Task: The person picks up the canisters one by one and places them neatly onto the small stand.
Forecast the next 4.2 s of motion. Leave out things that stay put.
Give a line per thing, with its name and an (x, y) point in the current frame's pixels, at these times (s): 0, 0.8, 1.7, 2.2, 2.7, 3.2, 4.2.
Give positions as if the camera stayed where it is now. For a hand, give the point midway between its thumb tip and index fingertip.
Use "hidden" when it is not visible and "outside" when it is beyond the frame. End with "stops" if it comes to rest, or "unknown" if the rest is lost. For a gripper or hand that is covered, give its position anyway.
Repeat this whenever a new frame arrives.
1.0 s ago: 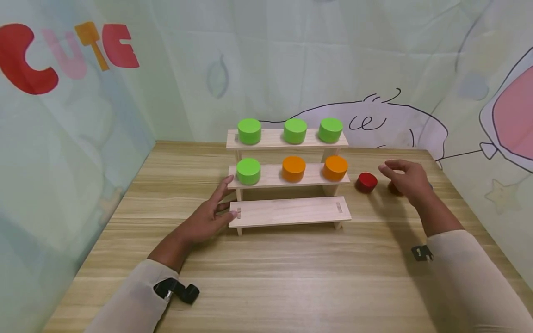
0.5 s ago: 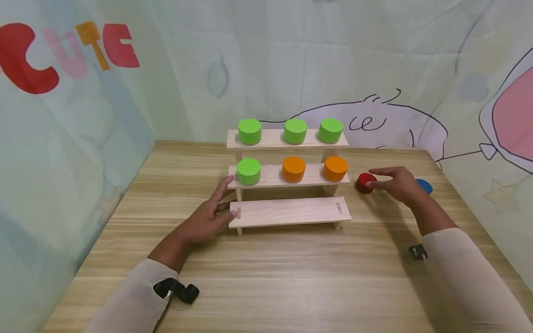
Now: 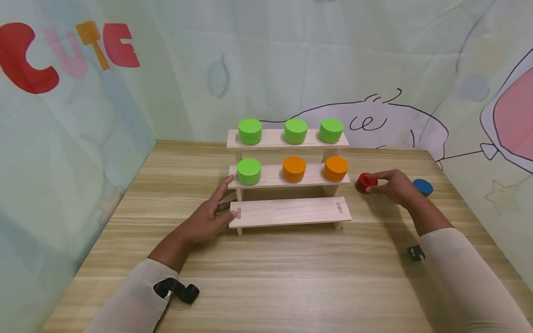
red round canister: (366, 182) (365, 182) (368, 175) (372, 167) (369, 157) (354, 156) (295, 177)
right hand: (355, 183) (355, 183) (357, 174) (361, 166) (360, 157) (347, 157) (289, 180)

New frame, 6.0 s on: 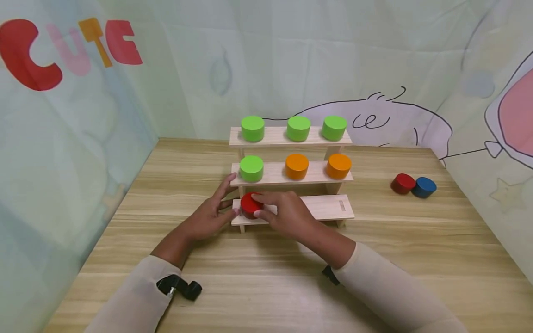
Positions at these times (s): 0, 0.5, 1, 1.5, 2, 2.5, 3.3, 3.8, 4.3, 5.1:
right hand: (244, 205) (244, 205) (251, 205) (274, 203) (302, 206) (330, 190) (383, 164) (393, 162) (391, 168) (389, 178)

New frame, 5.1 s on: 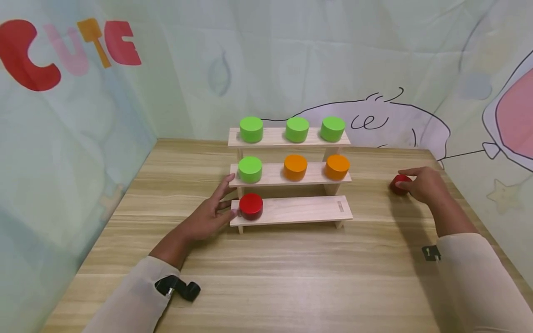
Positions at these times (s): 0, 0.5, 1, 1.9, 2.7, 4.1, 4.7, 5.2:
red round canister: (401, 184) (401, 184) (401, 184) (396, 175) (389, 160) (322, 192) (302, 201) (297, 203)
right hand: (387, 178) (387, 181) (388, 182) (381, 171) (373, 159) (306, 193) (287, 203) (282, 205)

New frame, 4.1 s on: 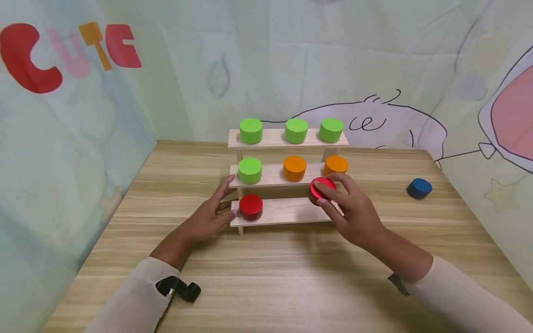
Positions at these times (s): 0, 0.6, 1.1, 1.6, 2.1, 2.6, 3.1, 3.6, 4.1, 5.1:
red round canister: (321, 191) (302, 201) (296, 204) stops
right hand: (306, 193) (287, 203) (282, 205) (282, 208) (282, 209) (293, 205) (314, 201) (354, 182) (379, 175) (401, 180)

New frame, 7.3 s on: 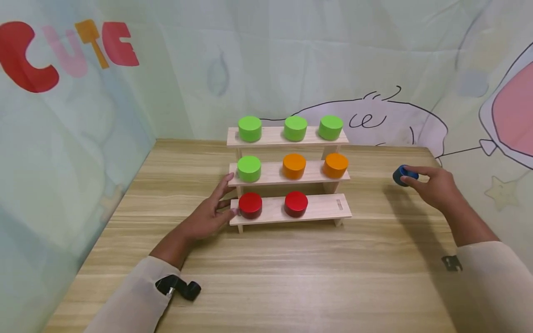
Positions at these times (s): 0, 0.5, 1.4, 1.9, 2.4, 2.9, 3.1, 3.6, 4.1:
blue round canister: (406, 176) (387, 174) (358, 184) (341, 192) (338, 197) (337, 199) stops
right hand: (391, 172) (374, 171) (345, 184) (329, 191) (324, 197) (322, 200) (322, 202) (324, 202) (326, 200)

